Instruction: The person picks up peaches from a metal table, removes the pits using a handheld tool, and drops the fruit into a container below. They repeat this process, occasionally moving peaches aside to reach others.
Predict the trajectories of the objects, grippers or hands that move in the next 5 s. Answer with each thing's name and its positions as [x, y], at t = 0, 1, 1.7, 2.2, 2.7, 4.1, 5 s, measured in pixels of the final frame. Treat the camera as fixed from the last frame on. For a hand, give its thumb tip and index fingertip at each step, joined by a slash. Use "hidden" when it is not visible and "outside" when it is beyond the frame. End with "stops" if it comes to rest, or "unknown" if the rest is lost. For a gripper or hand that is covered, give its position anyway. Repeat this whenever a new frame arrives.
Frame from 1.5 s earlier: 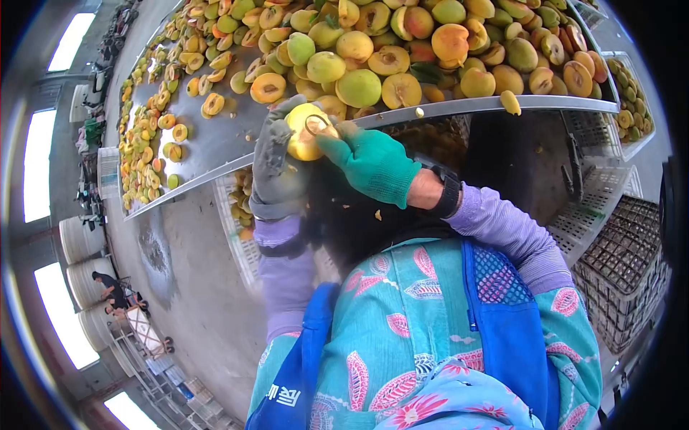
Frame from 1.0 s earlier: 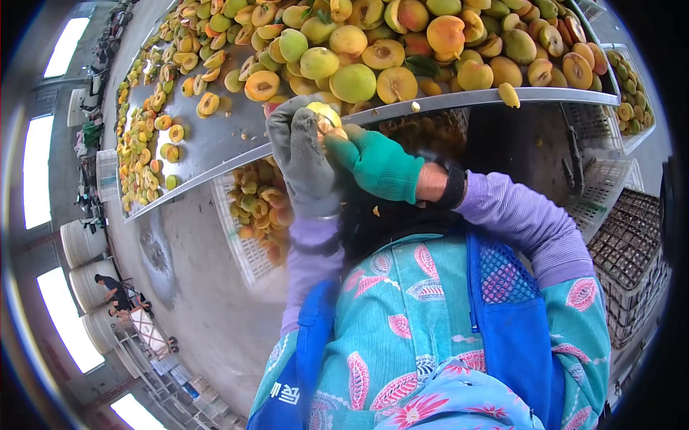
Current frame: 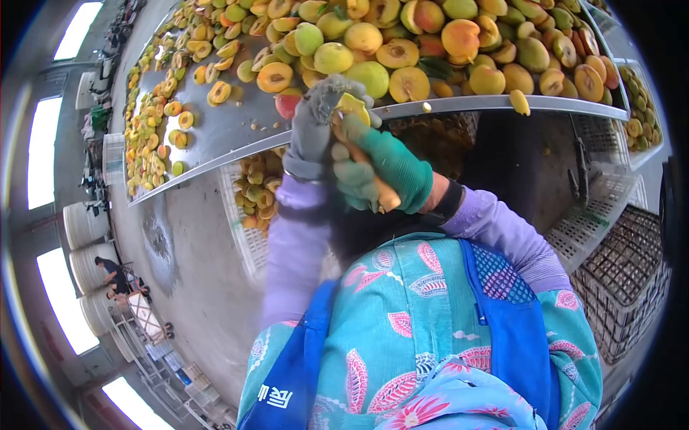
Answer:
wooden-handled pitting tool: [364, 167] [336, 113] [342, 124] [364, 163] [353, 161] [326, 113] [385, 169]
orange peach half: [274, 77] [281, 108] [334, 107] [346, 101] [330, 109] hidden hidden
orange peach half: hidden hidden [291, 88] [291, 88] [291, 88] [322, 111] [270, 159]
left hand: [335, 84]/[357, 91] [274, 117]/[276, 84] [308, 90]/[322, 79] [331, 76]/[355, 88] [306, 89]/[335, 93] [294, 93]/[316, 84] [259, 136]/[277, 130]
right hand: [348, 118]/[345, 153] [330, 117]/[339, 129] [331, 127]/[332, 136] [348, 108]/[342, 146] [328, 121]/[331, 155] [327, 126]/[342, 131] [375, 123]/[377, 162]

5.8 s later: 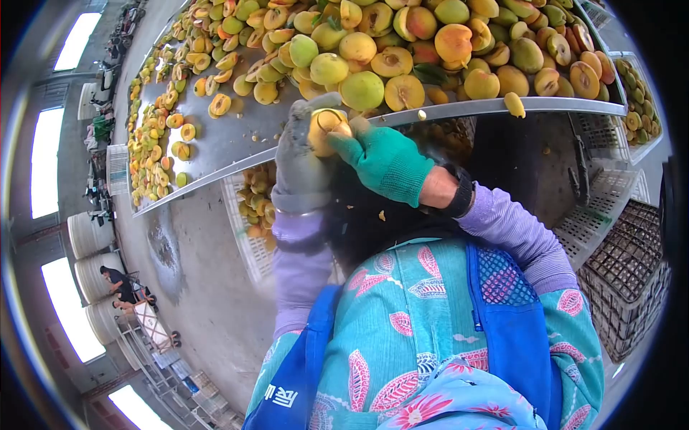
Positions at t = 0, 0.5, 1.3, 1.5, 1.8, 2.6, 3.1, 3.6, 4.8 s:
wooden-handled pitting tool: [335, 126] [348, 132] [367, 179] [368, 176] [360, 178] [368, 146] [331, 130] [370, 185] [331, 131]
yellow-orange peach half: [327, 130] [342, 119] [358, 118] [355, 116] [339, 128] hidden hidden hidden hidden
yellow peach half: hidden hidden hidden hidden hidden [286, 121] [323, 129] [334, 126] hidden
left hand: [300, 107]/[331, 100] [315, 106]/[334, 98] [358, 97]/[372, 111] [344, 93]/[365, 101] [331, 107]/[353, 112] [262, 114]/[293, 93] [321, 111]/[334, 100] [311, 101]/[339, 107] [308, 125]/[312, 108]
right hand: [338, 140]/[349, 141] [345, 140]/[342, 147] [353, 123]/[347, 157] [351, 121]/[346, 156] [340, 134]/[338, 169] [354, 125]/[358, 148] [333, 150]/[346, 145] [334, 136]/[338, 169] [334, 137]/[349, 141]

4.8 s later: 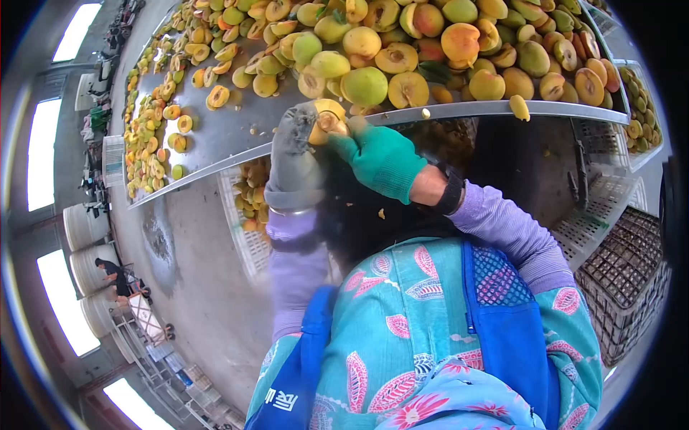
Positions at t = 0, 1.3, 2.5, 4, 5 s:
wooden-handled pitting tool: [333, 127] [390, 161] [349, 125] [391, 166] [346, 127]
yellow-orange peach half: [326, 120] [270, 170] hidden hidden hidden
yellow-green peach half: [331, 64] [331, 64] [345, 110] hidden hidden
pale yellow peach half: [311, 83] [311, 83] [311, 83] [311, 81] [336, 122]
left hand: [309, 120]/[314, 103] [263, 148]/[269, 132] [327, 93]/[344, 87] [302, 89]/[295, 76] [311, 96]/[335, 93]
right hand: [337, 133]/[351, 138] [373, 122]/[369, 156] [346, 130]/[350, 138] [379, 125]/[375, 159] [344, 133]/[343, 150]

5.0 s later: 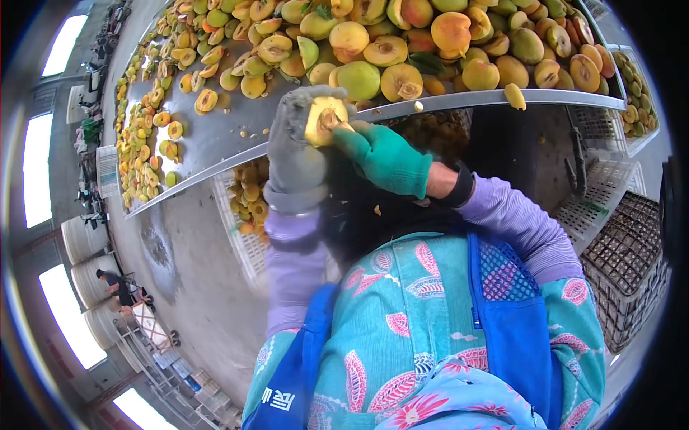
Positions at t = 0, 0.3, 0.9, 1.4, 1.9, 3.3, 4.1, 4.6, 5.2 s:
wooden-handled pitting tool: [336, 125] [361, 182] [364, 195] [393, 134] [328, 130] [410, 182] [417, 130] [348, 109] [352, 116]
pale yellow peach half: [325, 120] [343, 118] [256, 176] hidden hidden hidden hidden hidden hidden
yellow peach half: [322, 74] [322, 74] [322, 74] [312, 83] [323, 122] hidden hidden hidden hidden
large green peach half: [357, 81] [357, 81] [357, 81] [357, 81] [357, 81] [357, 81] [371, 80] [337, 104] [346, 103]
left hand: [298, 96]/[323, 91] [323, 86]/[344, 99] [245, 151]/[265, 146] [316, 91]/[306, 72] [287, 101]/[318, 93] [260, 162]/[253, 154] [382, 89]/[361, 68] [338, 107]/[335, 81] [321, 90]/[334, 86]
right hand: [335, 131]/[335, 149] [337, 130]/[338, 161] [338, 153]/[347, 198] [374, 109]/[376, 135] [326, 145]/[343, 147] [392, 138]/[390, 167] [409, 84]/[401, 111] [350, 122]/[361, 128] [349, 129]/[352, 135]

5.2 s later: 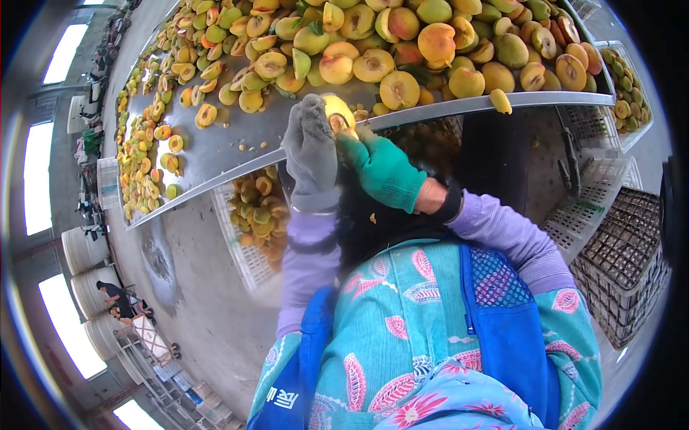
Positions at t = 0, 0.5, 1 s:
left hand: [313, 104]/[326, 100] [321, 98]/[324, 90] [343, 114]/[335, 101]
right hand: [341, 141]/[345, 147] [337, 128]/[337, 138] [350, 127]/[356, 148]

